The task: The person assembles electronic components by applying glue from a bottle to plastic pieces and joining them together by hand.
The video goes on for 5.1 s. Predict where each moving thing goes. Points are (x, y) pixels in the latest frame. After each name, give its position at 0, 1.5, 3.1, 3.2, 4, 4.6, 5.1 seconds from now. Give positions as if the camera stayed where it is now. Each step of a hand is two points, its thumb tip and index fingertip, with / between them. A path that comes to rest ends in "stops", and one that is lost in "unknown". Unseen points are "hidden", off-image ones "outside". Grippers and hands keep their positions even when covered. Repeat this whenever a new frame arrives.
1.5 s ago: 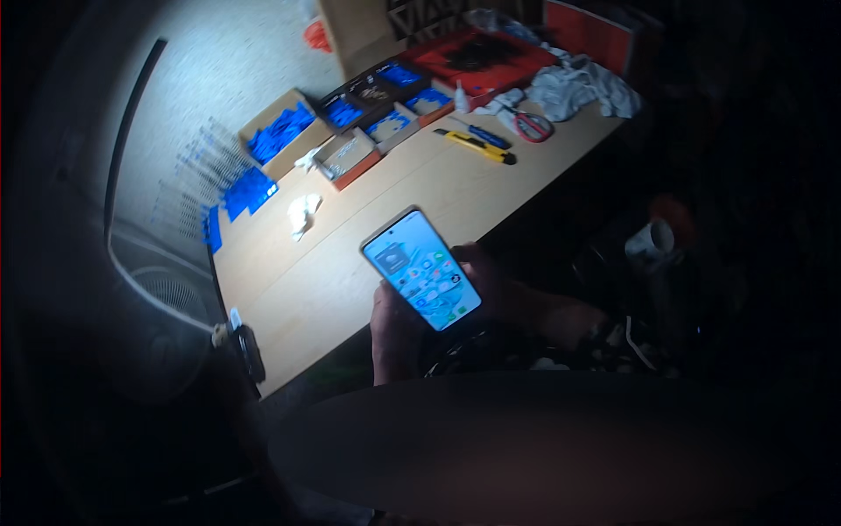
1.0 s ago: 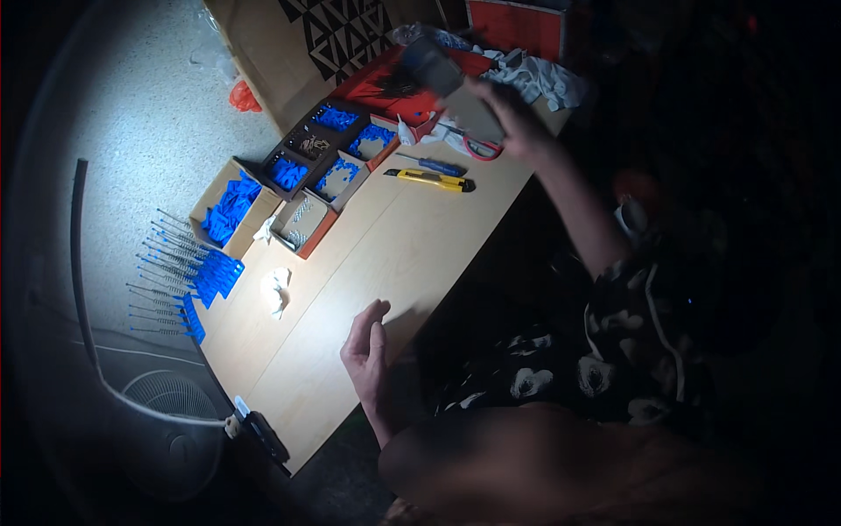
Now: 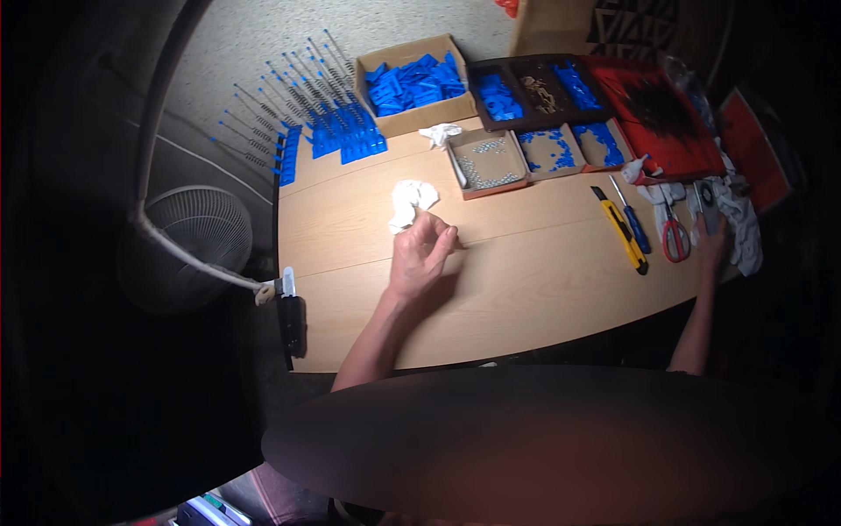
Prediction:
smartphone: (710, 208) (722, 211) (693, 221) stops
blue slotted plastic piece: hidden hidden (441, 233) (439, 231) (426, 220) stops
left hand: (454, 234)/(447, 241) (452, 85)/(431, 78) (424, 216)/(443, 201) (421, 215)/(442, 201) (411, 211)/(432, 202) (427, 220)/(442, 215) (417, 214)/(435, 208)
right hand: (703, 217)/(721, 213) (738, 221)/(738, 220) (482, 107)/(481, 101) (481, 108)/(479, 102) (467, 108)/(472, 103) (467, 99)/(467, 89) (472, 87)/(469, 82)

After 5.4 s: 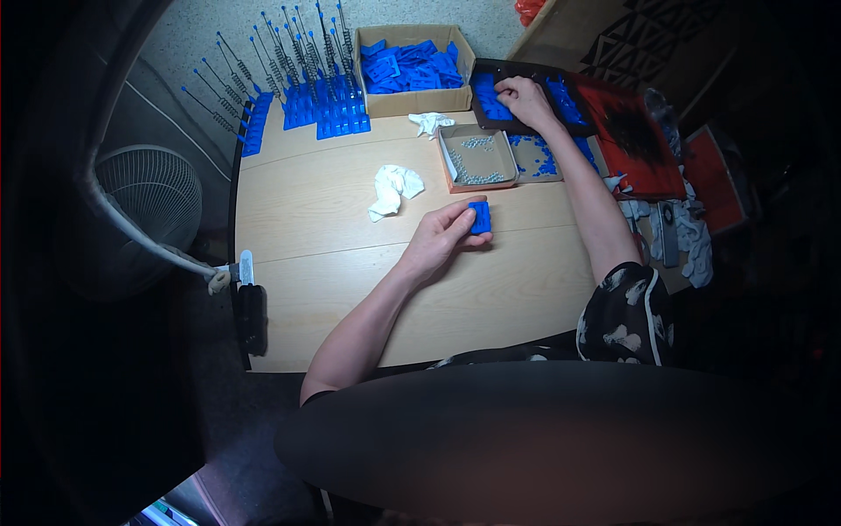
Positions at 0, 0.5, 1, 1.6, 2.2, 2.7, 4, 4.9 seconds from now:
blue slotted plastic piece: (478, 217) (490, 222) (500, 219) hidden hidden (553, 200) hidden hidden
blue plastic plate with round hole: (508, 107) (515, 133) (525, 171) (540, 224) (547, 211) (533, 201) (503, 210) (503, 211)
small white glue bottle: (612, 183) (612, 183) (612, 183) (612, 183) (612, 183) (612, 177) (535, 209) (531, 206)
left hand: (473, 210)/(485, 203) (484, 215)/(493, 208) (491, 212)/(492, 196) (534, 225)/(545, 213) (543, 211)/(552, 200) (534, 199)/(540, 189) (495, 209)/(507, 198) (495, 210)/(507, 200)
right hand: (502, 98)/(498, 88) (508, 100)/(511, 90) (545, 180)/(550, 170) (560, 251)/(558, 237) (603, 213)/(611, 201) (634, 186)/(643, 179) (562, 200)/(550, 197) (548, 197)/(542, 195)

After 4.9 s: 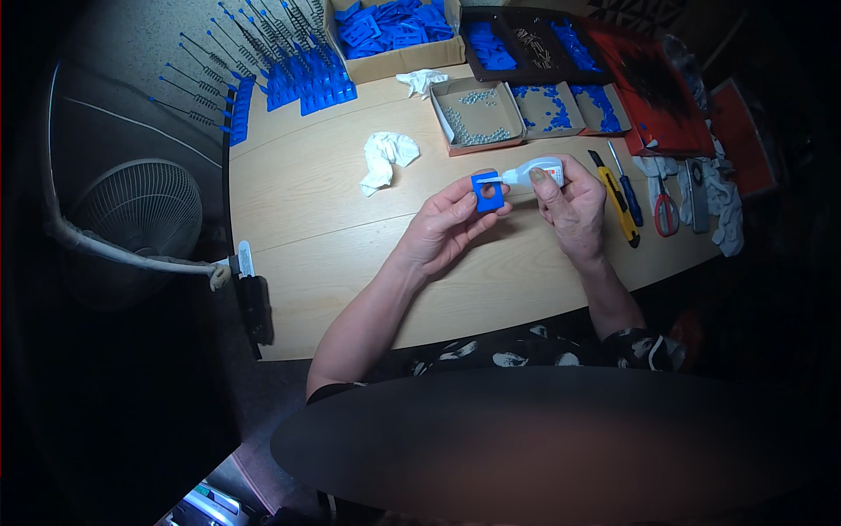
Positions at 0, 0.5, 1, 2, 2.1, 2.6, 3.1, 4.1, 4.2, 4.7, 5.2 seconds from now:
blue plastic plate with round hole: (488, 191) (486, 190) (495, 184) (498, 181) (500, 181) (501, 183) (501, 180) stops
small white glue bottle: (536, 172) (534, 172) (561, 161) (567, 163) (567, 163) (551, 167) (568, 163) (552, 188) (553, 189) (567, 183) (567, 185)
left hand: (471, 194)/(491, 177) (469, 193)/(490, 176) (476, 186)/(498, 169) (482, 183)/(501, 166) (482, 183)/(503, 166) (485, 184)/(505, 169) (484, 181)/(505, 168) (481, 182)/(502, 170) (481, 182)/(503, 170) (481, 183)/(497, 163) (482, 182)/(497, 162)
right hand: (539, 174)/(533, 170) (537, 174)/(533, 165) (565, 162)/(556, 160) (571, 165)/(564, 157) (569, 166)/(563, 158) (551, 172)/(549, 158) (570, 166)/(566, 156) (551, 195)/(549, 180) (553, 195)/(551, 179) (566, 189)/(565, 174) (566, 190)/(567, 177)

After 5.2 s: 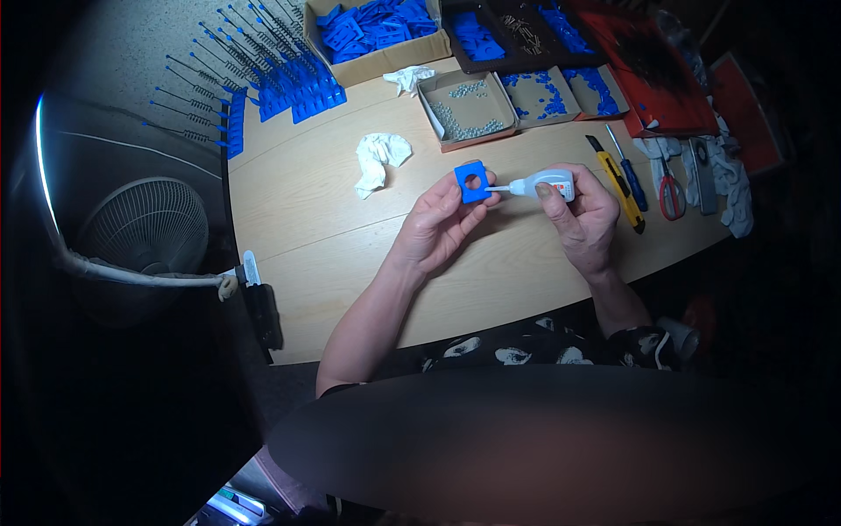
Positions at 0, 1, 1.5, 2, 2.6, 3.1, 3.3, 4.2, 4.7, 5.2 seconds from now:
blue plastic plate with round hole: (472, 181) (473, 182) (477, 180) (488, 177) (484, 178) (488, 178) (490, 180) stops
small white glue bottle: (545, 184) (544, 186) (556, 179) (550, 180) (556, 177) (596, 171) (594, 173) (558, 178) (564, 172) (548, 176)
left hand: (455, 188)/(474, 164) (455, 189)/(475, 165) (460, 186)/(482, 165) (470, 180)/(493, 164) (466, 181)/(485, 160) (470, 184)/(493, 163) stops
right hand: (542, 191)/(544, 176) (540, 195)/(542, 177) (555, 185)/(555, 171) (549, 189)/(547, 174) (553, 184)/(553, 170) (612, 166)/(592, 162) (612, 168)/(588, 159) (556, 182)/(554, 161) (562, 176)/(561, 157) (546, 183)/(543, 161)

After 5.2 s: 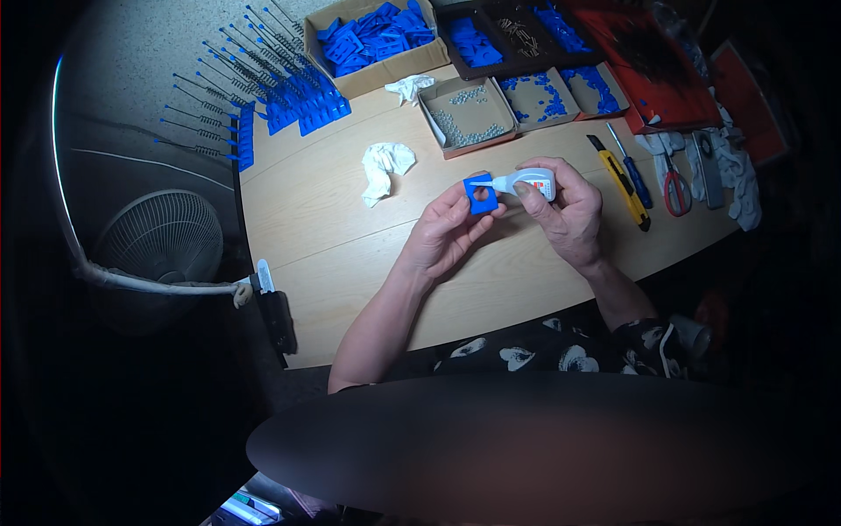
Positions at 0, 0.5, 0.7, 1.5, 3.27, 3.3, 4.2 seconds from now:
blue plastic plate with round hole: (481, 193) (476, 187) (479, 188) (476, 188) (481, 186) (483, 186) (500, 182)
small white glue bottle: (527, 184) (548, 191) (545, 197) (544, 196) (551, 178) (552, 178) (656, 147)
left hand: (462, 198)/(484, 177) (459, 193)/(481, 173) (462, 193)/(483, 173) (459, 194)/(478, 170) (464, 191)/(482, 169) (464, 191)/(484, 170) (490, 185)/(509, 165)
right hand: (524, 191)/(524, 170) (548, 195)/(548, 174) (544, 203)/(543, 181) (539, 203)/(539, 182) (550, 182)/(550, 164) (551, 180)/(551, 162) (679, 147)/(670, 122)

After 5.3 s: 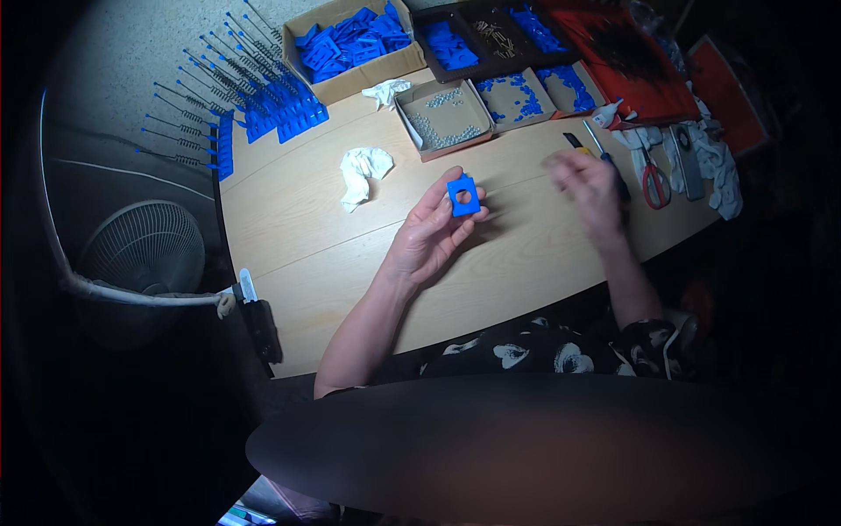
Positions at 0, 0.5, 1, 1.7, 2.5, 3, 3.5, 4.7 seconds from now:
blue slotted plastic piece: hidden (458, 185) (458, 185) (458, 185) (453, 176) (405, 163) (378, 161) (383, 164)
blue plastic plate with round hole: (463, 197) (480, 228) (528, 245) (561, 252) (528, 133) (402, 122) (334, 134) (310, 161)
left hand: (446, 201)/(460, 169) (465, 234)/(478, 204) (526, 265)/(520, 230) (555, 277)/(548, 232) (457, 144)/(455, 141) (343, 157)/(365, 138) (304, 176)/(317, 146) (306, 180)/(303, 149)
right hand: (560, 165)/(554, 157) (497, 221)/(491, 226) (542, 241)/(536, 242) (581, 246)/(540, 248) (556, 126)/(508, 134) (419, 115)/(393, 126) (345, 124)/(335, 140) (312, 176)/(303, 146)

